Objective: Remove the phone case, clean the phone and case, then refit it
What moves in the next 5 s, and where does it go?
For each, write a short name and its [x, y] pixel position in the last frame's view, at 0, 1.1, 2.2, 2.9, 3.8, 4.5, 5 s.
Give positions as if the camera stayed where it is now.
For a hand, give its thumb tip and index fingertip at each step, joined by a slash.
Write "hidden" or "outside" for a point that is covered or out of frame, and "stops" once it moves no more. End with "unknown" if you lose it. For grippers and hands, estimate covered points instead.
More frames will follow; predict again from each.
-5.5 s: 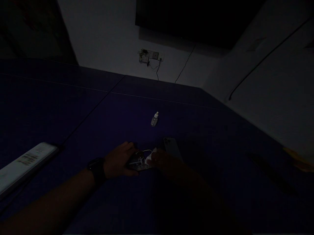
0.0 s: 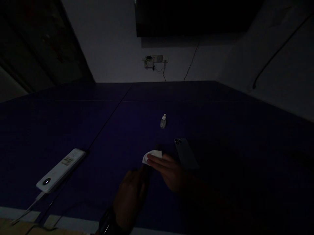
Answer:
patterned phone case: [146, 170] [151, 169] [150, 162] [151, 170] stops
white cleaning wipe: [152, 157] [152, 153] [152, 173] [151, 156] [152, 138] [152, 141] [153, 141]
left hand: [144, 181]/[151, 173] [151, 197]/[149, 142] [149, 199]/[148, 143] [148, 201]/[149, 143] [149, 200]/[153, 144] [148, 203]/[153, 145] [147, 204]/[152, 144]
right hand: [160, 167]/[146, 159] [161, 162]/[146, 160] [157, 184]/[147, 180] [156, 167]/[147, 166] [155, 147]/[147, 145] [155, 151]/[147, 149] [156, 152]/[147, 150]

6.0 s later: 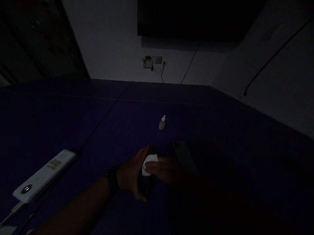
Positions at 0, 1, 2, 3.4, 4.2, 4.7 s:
white cleaning wipe: [149, 164] [153, 143] [153, 144] [158, 160] [156, 154] [157, 153]
right hand: [153, 176]/[144, 172] [154, 150]/[146, 148] [156, 154]/[146, 151] [154, 197]/[149, 157] [166, 170]/[152, 165] [166, 169]/[152, 163]

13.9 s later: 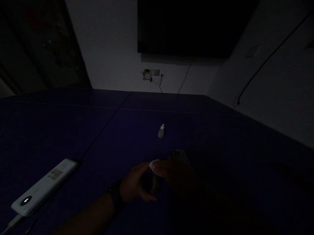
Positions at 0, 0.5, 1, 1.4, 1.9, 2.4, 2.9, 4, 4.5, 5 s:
patterned phone case: [153, 181] [152, 183] [152, 185] [154, 181] [151, 181] [150, 184] [154, 183] [153, 189] stops
white cleaning wipe: [155, 165] [154, 170] [152, 175] [159, 163] [154, 167] [153, 173] [160, 164] [156, 161] stops
left hand: [159, 205]/[158, 165] [158, 206]/[157, 165] [158, 204]/[157, 165] [158, 208]/[158, 167] [157, 207]/[156, 165] [156, 205]/[155, 164] [157, 185]/[153, 153] outside/[158, 160] outside/[160, 161] outside/[158, 161]
right hand: [165, 178]/[152, 172] [165, 181]/[153, 175] [162, 182]/[150, 177] [167, 170]/[155, 163] [166, 183]/[153, 174] [163, 184]/[150, 179] [167, 170]/[154, 164] [163, 165]/[151, 161] stops

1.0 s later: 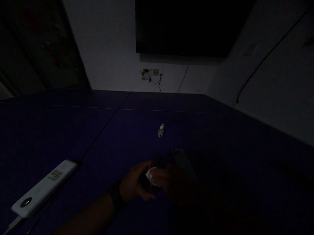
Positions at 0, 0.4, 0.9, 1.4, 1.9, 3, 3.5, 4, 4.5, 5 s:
white cleaning wipe: [152, 175] [158, 163] [154, 166] [152, 172] [159, 164] [156, 161] stops
left hand: [158, 203]/[157, 165] [159, 207]/[158, 166] [157, 206]/[156, 164] [156, 204]/[155, 163] [157, 184]/[152, 153] outside/[157, 160] outside/[159, 160] outside/[157, 160] stops
right hand: [161, 181]/[150, 177] [166, 170]/[154, 162] [166, 182]/[153, 174] [163, 183]/[150, 178] [167, 170]/[154, 163] [162, 165]/[151, 161] [161, 164]/[150, 161] [161, 165]/[150, 162] [160, 165]/[149, 162] [161, 167]/[148, 164]

